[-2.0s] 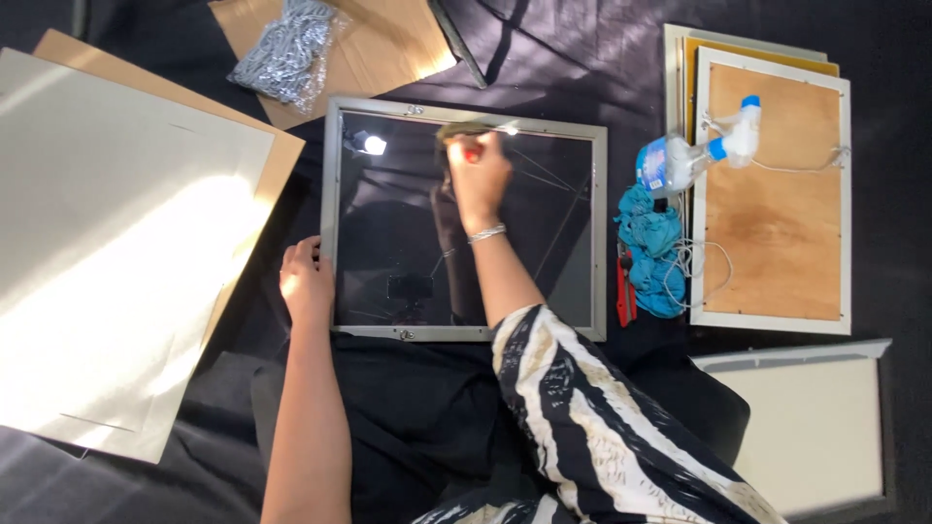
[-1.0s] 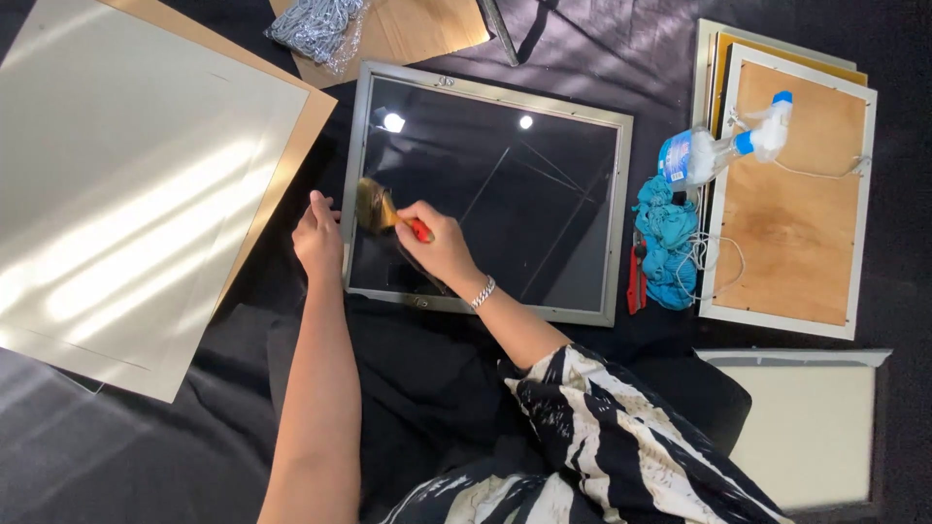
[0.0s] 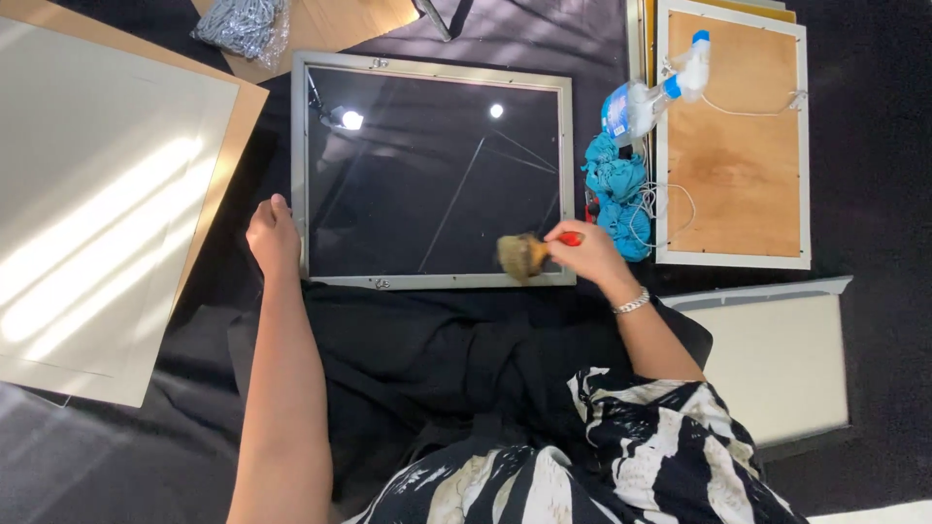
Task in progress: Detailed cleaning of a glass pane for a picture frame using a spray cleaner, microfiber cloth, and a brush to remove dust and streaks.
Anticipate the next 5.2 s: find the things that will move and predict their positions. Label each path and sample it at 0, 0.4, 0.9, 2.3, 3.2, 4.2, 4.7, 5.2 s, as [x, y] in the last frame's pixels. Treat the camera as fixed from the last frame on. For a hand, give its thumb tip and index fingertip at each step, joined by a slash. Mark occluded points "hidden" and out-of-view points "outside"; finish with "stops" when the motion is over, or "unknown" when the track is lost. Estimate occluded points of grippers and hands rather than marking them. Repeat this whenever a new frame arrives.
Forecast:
paintbrush with red-tipped handle: [539, 252] [573, 213] [303, 200] [309, 103] [519, 93] [324, 116] [332, 257] [551, 236]
left hand: [276, 197]/[285, 206] [274, 197]/[280, 205] [249, 191]/[274, 196] [281, 194]/[286, 205] [285, 193]/[286, 202] [261, 182]/[285, 199] [253, 185]/[279, 194] [265, 191]/[285, 201]
right hand: [553, 249]/[546, 243] [568, 213]/[576, 214] [305, 199]/[308, 196] [313, 98]/[312, 95] [518, 94]/[529, 88] [332, 117]/[330, 115] [347, 258]/[345, 256] [564, 232]/[561, 225]

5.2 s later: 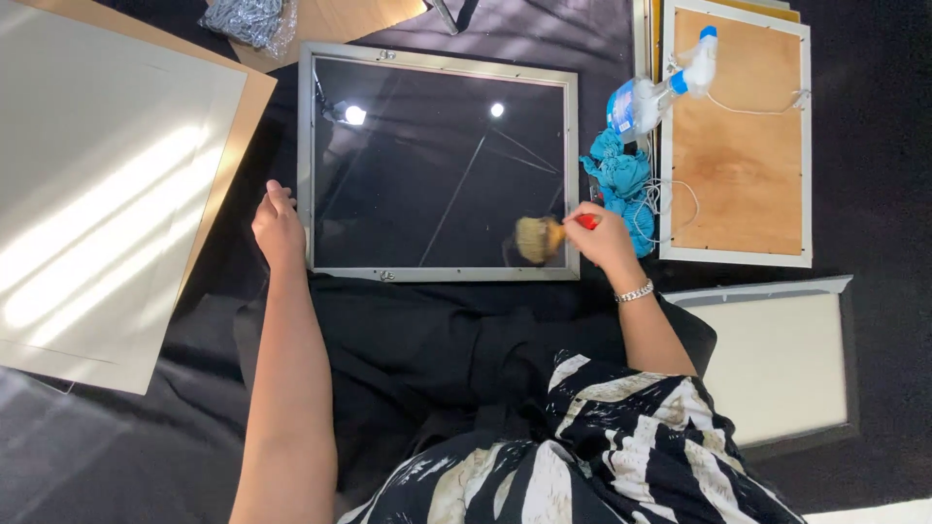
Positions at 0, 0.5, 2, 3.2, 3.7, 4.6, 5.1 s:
paintbrush with red-tipped handle: [555, 233] [575, 191] [361, 126] [412, 85] [561, 93] [578, 226] [513, 243]
left hand: [270, 182]/[289, 193] [274, 187]/[292, 197] [276, 184]/[291, 197] [278, 181]/[291, 195] [281, 182]/[294, 197] [285, 193]/[289, 207] [247, 195]/[270, 196]
right hand: [567, 229]/[564, 222] [583, 189]/[583, 185] [375, 122]/[374, 110] [430, 80]/[430, 71] [577, 89]/[580, 80] [579, 228]/[582, 226] [509, 240]/[515, 239]

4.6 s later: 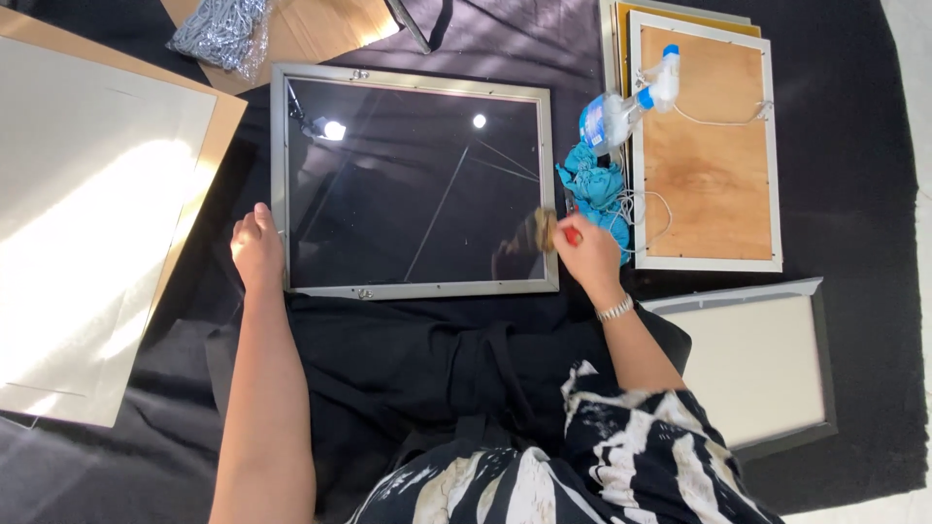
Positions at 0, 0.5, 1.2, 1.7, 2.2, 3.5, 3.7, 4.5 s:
paintbrush with red-tipped handle: [556, 231] [492, 250] [384, 222] [546, 192] [281, 191] [302, 128] [409, 122] [402, 97]
left hand: [262, 206]/[267, 220] [222, 209]/[246, 210] [218, 212]/[244, 213] [233, 205]/[256, 211] [234, 206]/[252, 210] [246, 203]/[261, 212] stops
right hand: [557, 234]/[560, 232] [488, 247]/[494, 246] [399, 213]/[396, 210] [541, 188]/[546, 189] [282, 188]/[283, 181] [305, 122]/[305, 120] [425, 112]/[421, 107] [399, 94]/[406, 89]

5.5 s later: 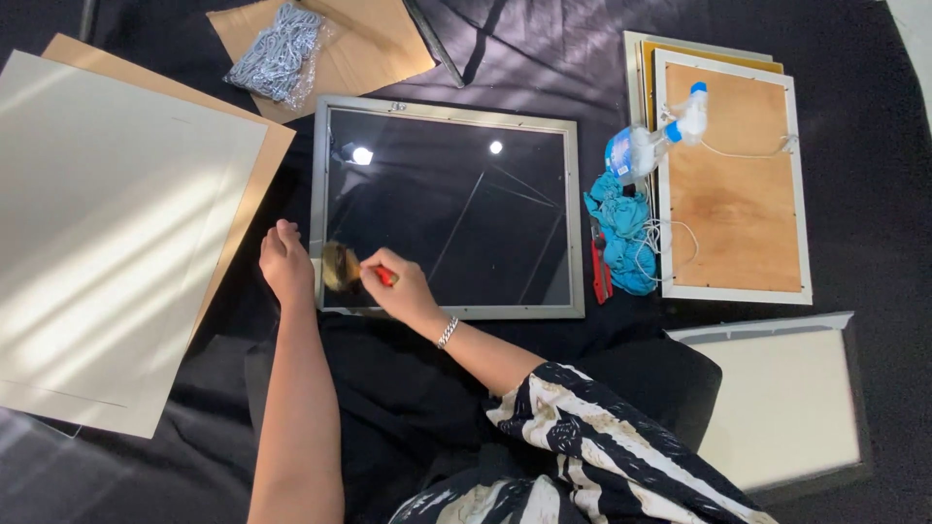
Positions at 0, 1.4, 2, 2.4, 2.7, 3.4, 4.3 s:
paintbrush with red-tipped handle: [357, 269] [309, 225] [277, 232] [275, 238] [274, 243] stops
clear spray bottle with blue nozzle: [652, 144] [652, 144] [652, 144] [650, 132] [676, 146] [539, 285] [588, 247]
left hand: [281, 221]/[298, 230] [256, 242]/[279, 244] [274, 253]/[262, 248] [287, 252]/[269, 244] [283, 248]/[272, 239] [286, 250]/[278, 245] [293, 249]/[284, 242]
right hand: [366, 273]/[363, 271] [322, 268]/[306, 254] [553, 181]/[546, 171] [647, 105]/[683, 123] [688, 114]/[721, 111] [502, 236]/[515, 239] [578, 194]/[605, 182]

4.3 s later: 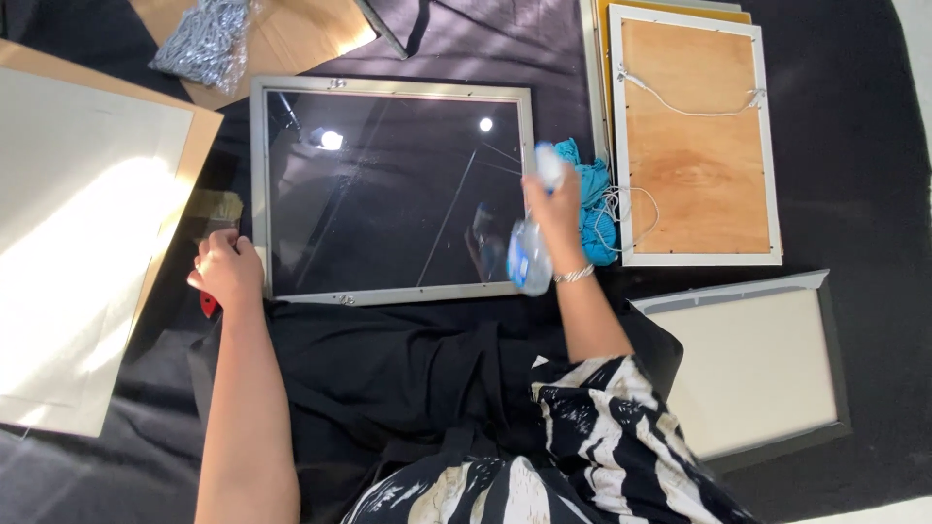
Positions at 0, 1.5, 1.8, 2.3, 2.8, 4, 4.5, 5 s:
paintbrush with red-tipped handle: [217, 234] [220, 236] [216, 235] [198, 248] stops
clear spray bottle with blue nozzle: [537, 226] [582, 101] stops
blue microfiber cloth: [588, 180] [623, 175] [580, 181] [485, 224] [411, 192] [365, 213] [358, 244] [460, 235]
left hand: [245, 241]/[234, 235] [245, 243]/[238, 238] [244, 243]/[238, 237] [260, 247]/[246, 235] [262, 258]/[247, 232] stops
right hand: [525, 171]/[554, 158] [708, 142]/[701, 150] [645, 106]/[663, 98] [465, 250]/[479, 215] [394, 206]/[397, 186] [357, 235]/[343, 214] [371, 257]/[360, 258] [453, 247]/[446, 232]

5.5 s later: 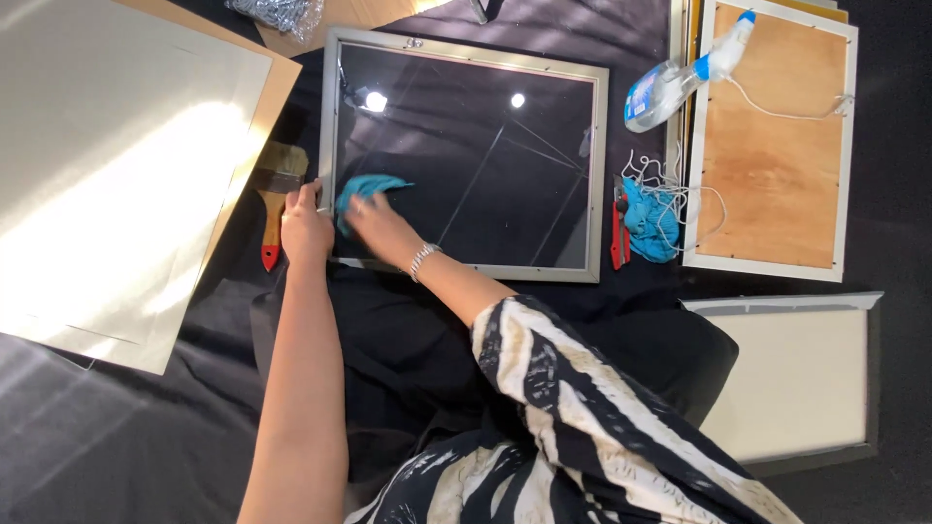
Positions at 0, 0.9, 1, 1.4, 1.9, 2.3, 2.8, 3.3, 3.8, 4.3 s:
blue microfiber cloth: [363, 196] [339, 222] [345, 226] [517, 238] [491, 237] [337, 226] [485, 221] [479, 208] [354, 190] [562, 167]
right hand: [361, 225]/[350, 215] [343, 240]/[338, 234] [360, 238]/[354, 239] [523, 251]/[521, 247] [491, 251]/[491, 242] [338, 245]/[338, 239] [492, 230]/[491, 228] [471, 228]/[468, 221] [359, 196]/[348, 194] [557, 176]/[571, 161]

